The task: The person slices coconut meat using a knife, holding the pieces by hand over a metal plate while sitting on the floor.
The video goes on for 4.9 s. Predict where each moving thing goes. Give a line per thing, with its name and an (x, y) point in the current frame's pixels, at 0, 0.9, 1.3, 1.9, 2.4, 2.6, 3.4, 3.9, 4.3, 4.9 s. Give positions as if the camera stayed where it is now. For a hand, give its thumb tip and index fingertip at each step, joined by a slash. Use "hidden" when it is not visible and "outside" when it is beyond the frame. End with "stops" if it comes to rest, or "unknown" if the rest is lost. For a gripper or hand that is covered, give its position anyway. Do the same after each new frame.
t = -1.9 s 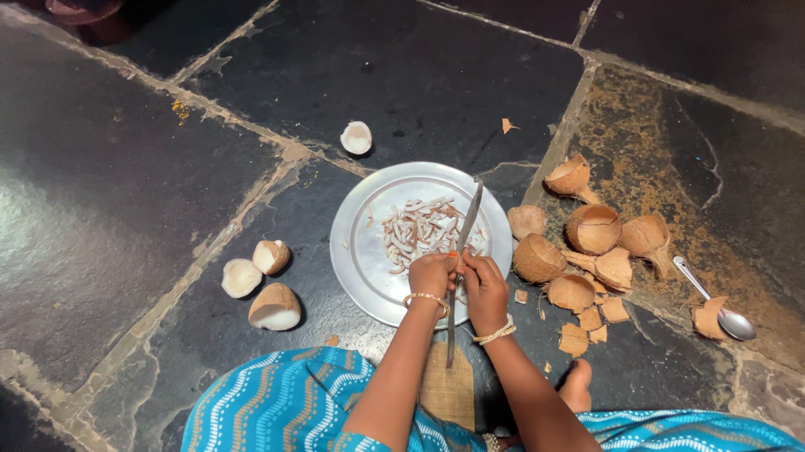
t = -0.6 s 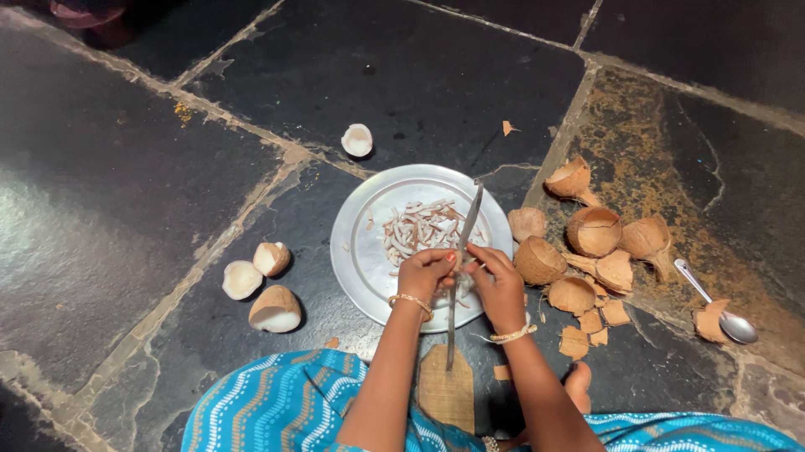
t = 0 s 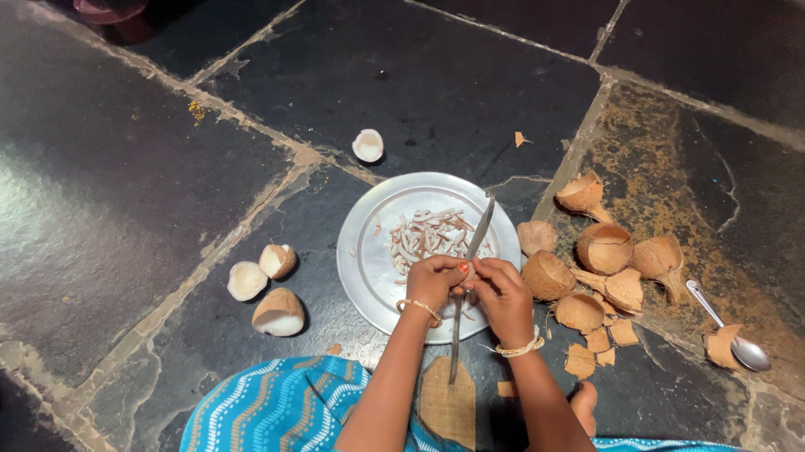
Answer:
left hand: (465, 267)/(467, 266) (456, 268)/(454, 270) (459, 274)/(459, 270) (466, 263)/(467, 260) (463, 263)/(466, 262) (462, 264)/(465, 263) (468, 263)/(467, 260) (469, 258)/(468, 258) (466, 263)/(466, 263) (438, 274)/(435, 270)
right hand: (470, 283)/(476, 262) (469, 279)/(471, 272) (471, 280)/(477, 262) (473, 279)/(478, 260) (474, 275)/(477, 263) (475, 275)/(476, 264) (474, 277)/(477, 257) (478, 272)/(479, 263) (477, 276)/(477, 266) (497, 264)/(486, 261)

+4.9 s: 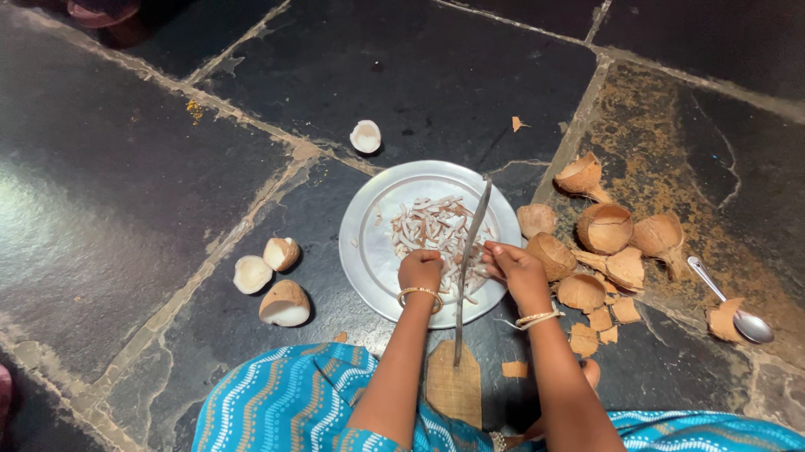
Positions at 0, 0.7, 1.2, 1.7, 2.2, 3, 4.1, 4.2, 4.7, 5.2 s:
large brown-skinned coconut meat piece: (284, 304) (284, 304) (313, 278) (366, 237) (474, 262) (492, 285) (501, 256) (504, 264) (502, 254) (486, 256)
left hand: (440, 261)/(437, 257) (370, 263)/(362, 251) (327, 276)/(294, 268) (336, 236)/(363, 236) (434, 240)/(477, 257) (475, 291)/(477, 277) (489, 282)/(480, 234) (479, 285)/(481, 245) (493, 279)/(482, 230) (486, 262)/(473, 242)
right hand: (497, 248)/(487, 246) (509, 259)/(504, 233) (493, 262)/(484, 253) (490, 266)/(479, 257) (483, 297)/(483, 230) (485, 279)/(483, 265) (524, 272)/(501, 246) (505, 297)/(503, 240) (493, 284)/(500, 228) (490, 265)/(493, 238)

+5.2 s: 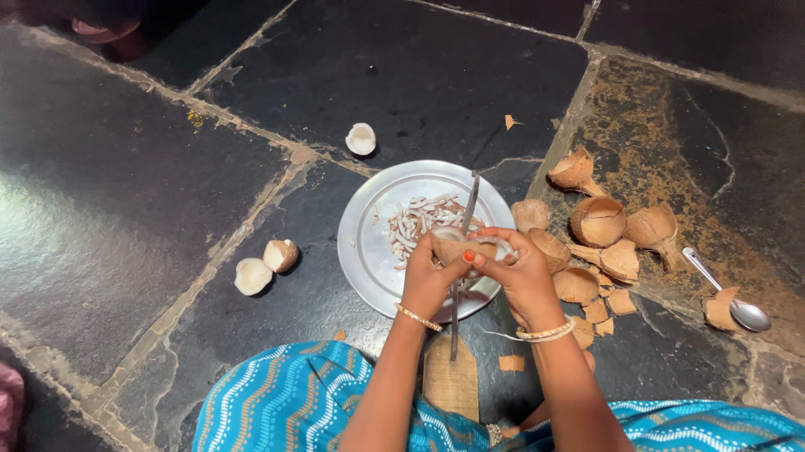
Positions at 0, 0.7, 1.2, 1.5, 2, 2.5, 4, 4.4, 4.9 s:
large brown-skinned coconut meat piece: (468, 249) (465, 238) (456, 244) (454, 239) (463, 237) (475, 253) (474, 283) (472, 271) (470, 263)
curved white coconut meat chunk: hidden hidden (488, 247) (489, 245) (490, 236) (495, 241) (527, 328) stops
left hand: (471, 256)/(459, 237) (464, 252)/(455, 227) (456, 246)/(448, 237) (456, 239)/(443, 229) (475, 253)/(451, 221) (476, 245)/(462, 247) (463, 259)/(480, 274) (468, 243)/(455, 252) (437, 230)/(427, 244)
right hand: (474, 258)/(478, 233) (466, 270)/(476, 224) (456, 266)/(475, 236) (456, 260)/(475, 232) (475, 255)/(476, 228) (507, 241)/(506, 234) (485, 282)/(466, 266) (480, 274)/(482, 272) (477, 271)/(490, 270)

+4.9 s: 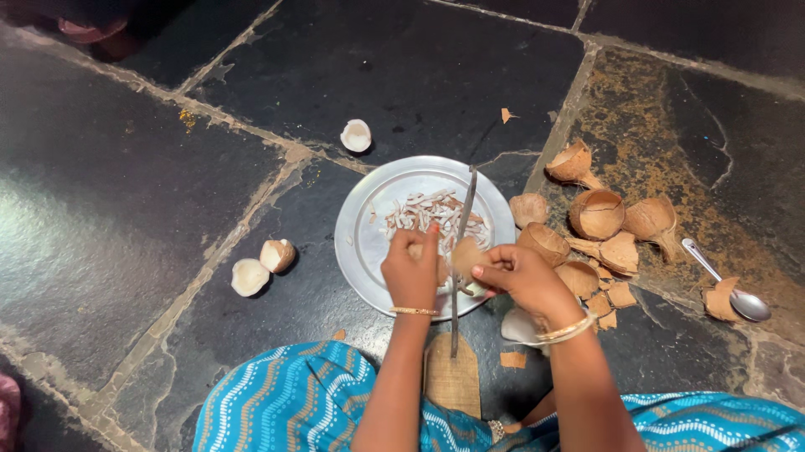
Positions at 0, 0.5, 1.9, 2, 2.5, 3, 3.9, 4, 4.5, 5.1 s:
large brown-skinned coconut meat piece: (469, 261) (470, 257) (484, 261) (487, 260) (543, 280) (531, 283) (533, 280) (532, 280) (521, 279) (536, 282)
small brown coconut fragment: (425, 257) hidden (393, 284) stops
left hand: (435, 228)/(425, 243) (397, 268)/(384, 271) (468, 268)/(466, 247) (475, 268)/(471, 250) (517, 291)/(516, 284) (516, 288)/(511, 268) (511, 283)/(511, 272) (513, 283)/(509, 274) (511, 284)/(499, 276) (513, 281)/(512, 278)
right hand: (476, 270)/(489, 268) (483, 263)/(473, 255) (484, 265)/(479, 250) (491, 265)/(487, 250) (550, 284)/(540, 271) (535, 291)/(527, 275) (540, 286)/(530, 273) (536, 288)/(526, 273) (523, 289)/(515, 273) (542, 288)/(531, 275)

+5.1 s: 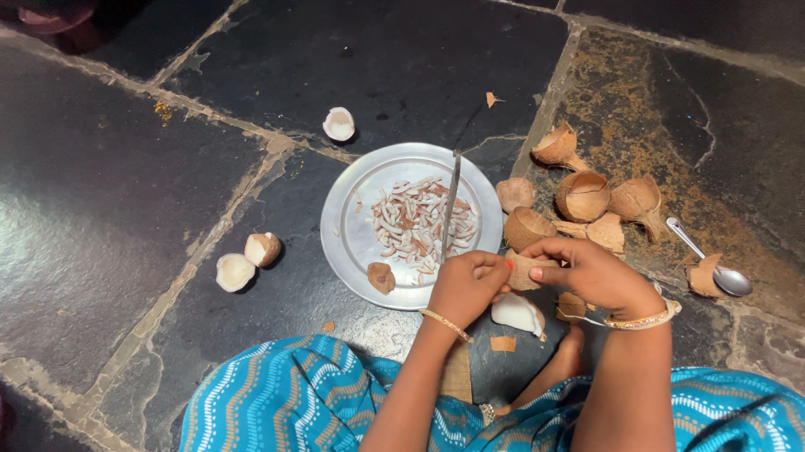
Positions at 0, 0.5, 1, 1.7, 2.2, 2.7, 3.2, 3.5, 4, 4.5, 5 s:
large brown-skinned coconut meat piece: (526, 270) (516, 270) (515, 272) (542, 267) (551, 268) (552, 277) (572, 276) (565, 274) (562, 271) (553, 271) (541, 265)
left hand: (503, 270)/(502, 267) (500, 274)/(491, 267) (501, 274)/(492, 274) (512, 270)/(512, 255) (522, 282)/(529, 268) (527, 276)/(523, 266) (535, 304)/(542, 301) (540, 289)/(542, 268) (551, 296)/(553, 283) (546, 292)/(547, 277) (504, 268)/(503, 271)
right hand: (532, 276)/(520, 263) (518, 281)/(511, 264) (517, 279)/(512, 263) (552, 258)/(534, 254) (559, 251)/(541, 257) (556, 254)/(538, 268) (567, 248)/(554, 263) (558, 244)/(548, 264) (546, 246)/(544, 267) (539, 239)/(539, 258) (547, 234)/(535, 254)

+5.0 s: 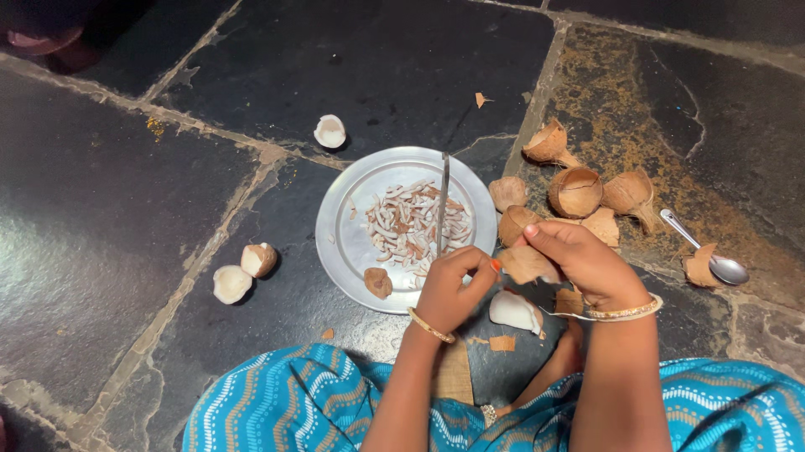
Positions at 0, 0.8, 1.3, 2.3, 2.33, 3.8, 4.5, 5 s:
large brown-skinned coconut meat piece: (526, 264) (445, 254) (429, 240) (433, 216) (432, 216) (435, 245) (429, 231) (430, 246)
left hand: (488, 268)/(488, 271) (448, 254)/(443, 228) (438, 249)/(412, 220) (441, 222)/(438, 207) (441, 221)/(438, 207) (428, 239)/(428, 234) (430, 226)/(431, 220) (426, 240)/(426, 236)
right hand: (530, 232)/(519, 253) (481, 273)/(467, 251) (458, 243)/(453, 245) (453, 225)/(455, 216) (453, 224)/(455, 216) (448, 236)/(442, 235) (446, 235)/(446, 229) (446, 243)/(444, 241)

